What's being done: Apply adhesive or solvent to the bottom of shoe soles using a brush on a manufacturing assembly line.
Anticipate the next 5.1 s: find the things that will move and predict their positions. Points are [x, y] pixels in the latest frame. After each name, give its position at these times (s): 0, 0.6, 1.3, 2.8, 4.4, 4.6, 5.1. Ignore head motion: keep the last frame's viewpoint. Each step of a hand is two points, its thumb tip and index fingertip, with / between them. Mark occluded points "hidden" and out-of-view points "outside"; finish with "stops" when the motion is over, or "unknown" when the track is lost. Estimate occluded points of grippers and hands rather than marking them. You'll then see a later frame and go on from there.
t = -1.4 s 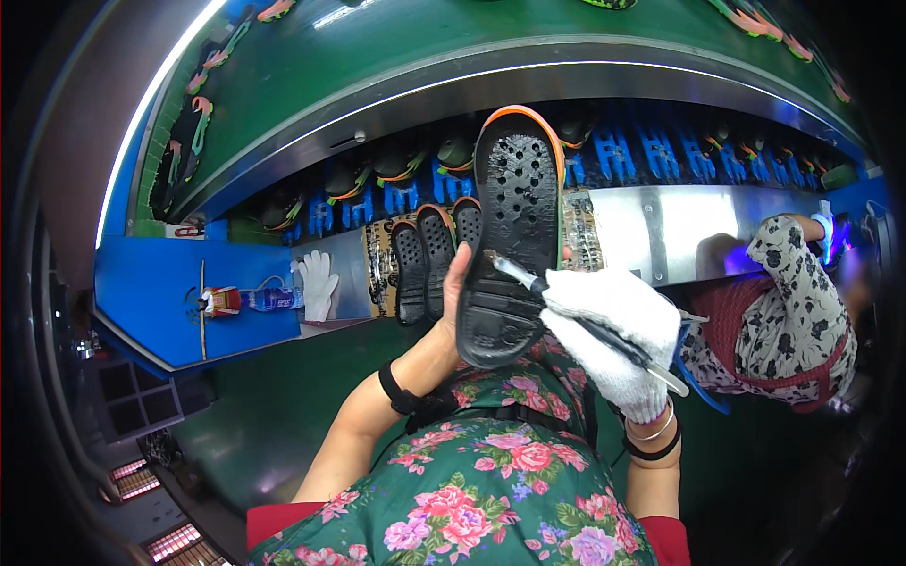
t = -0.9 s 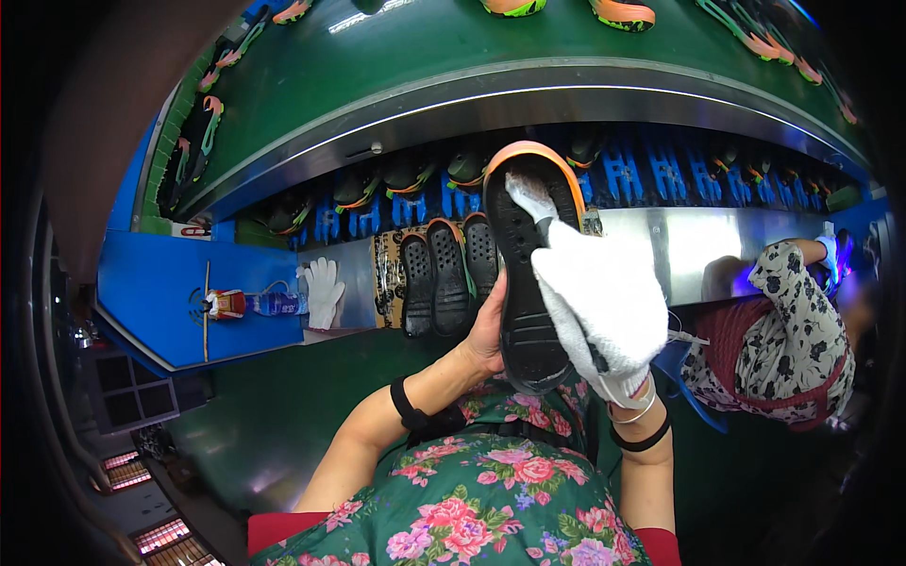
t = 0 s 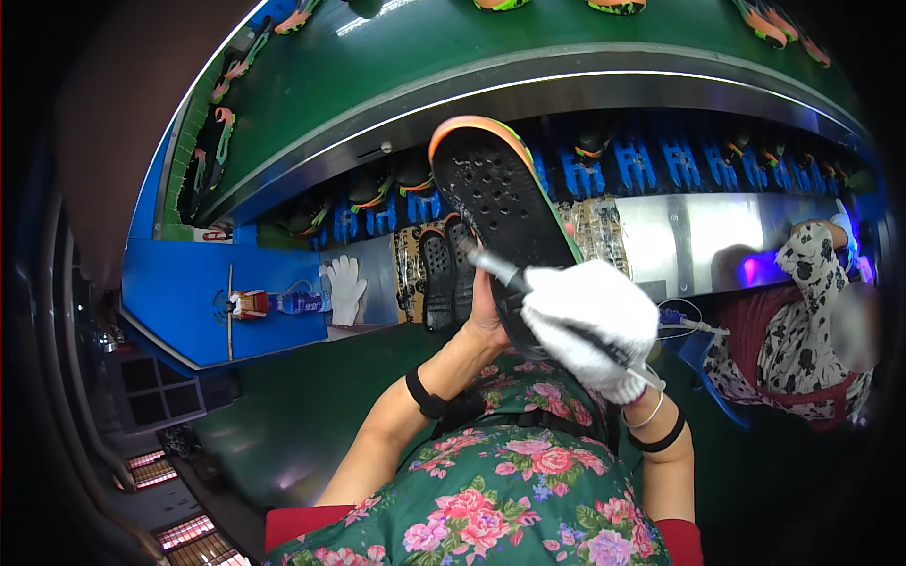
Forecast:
black shoe sole with orange and green rim: [507, 226] [501, 220] [493, 234] [544, 216] hidden hidden hidden
black shoe sole with orange and green rim: hidden hidden hidden hidden hidden [462, 53] [459, 230]
glue brush with black handle: [527, 287] [532, 328] [549, 372] [539, 337] [631, 277] [641, 287] [611, 260]
left hand: [475, 239]/[548, 221] [462, 226]/[557, 203] [444, 234]/[556, 213] [480, 221]/[527, 222] [458, 4]/[460, 6] [436, 15]/[435, 17] [442, 227]/[480, 217]
right hand: [547, 330]/[532, 293] [541, 353]/[534, 344] [556, 389]/[552, 378] [546, 355]/[544, 339] [639, 278]/[639, 263] [652, 291]/[651, 273] [631, 267]/[618, 238]

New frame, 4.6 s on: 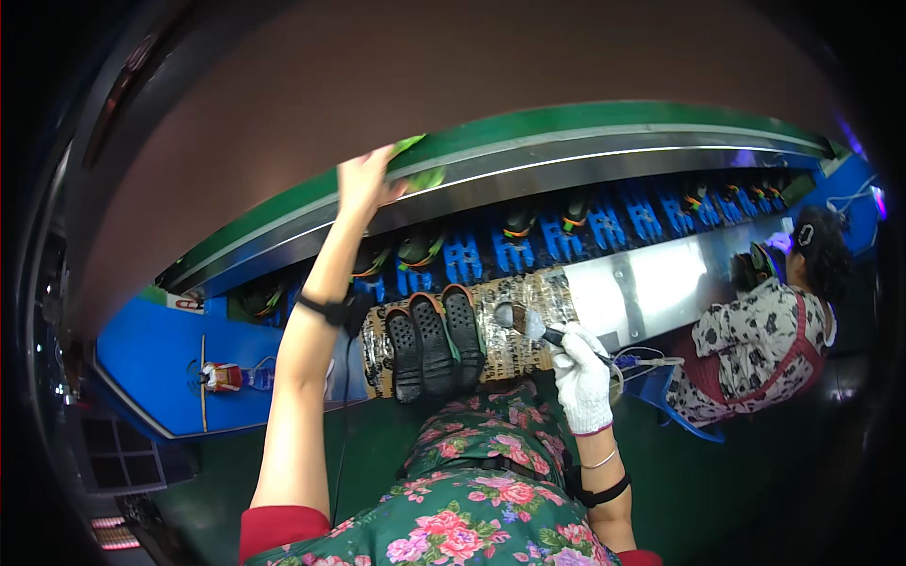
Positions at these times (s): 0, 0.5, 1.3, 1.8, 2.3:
black shoe sole with orange and green rim: [406, 164] [406, 309] [497, 346] [491, 344] [454, 329]
glue brush with black handle: [558, 338] [520, 318] [519, 299] [498, 303] [463, 353]
left hand: [388, 133]/[386, 131] [393, 308]/[422, 298] [431, 325]/[508, 307] [424, 328]/[499, 308] [415, 337]/[476, 318]
right hand: [567, 340]/[565, 326] [535, 321]/[524, 302] [521, 327]/[518, 309] [508, 346]/[494, 330] [484, 382]/[465, 361]

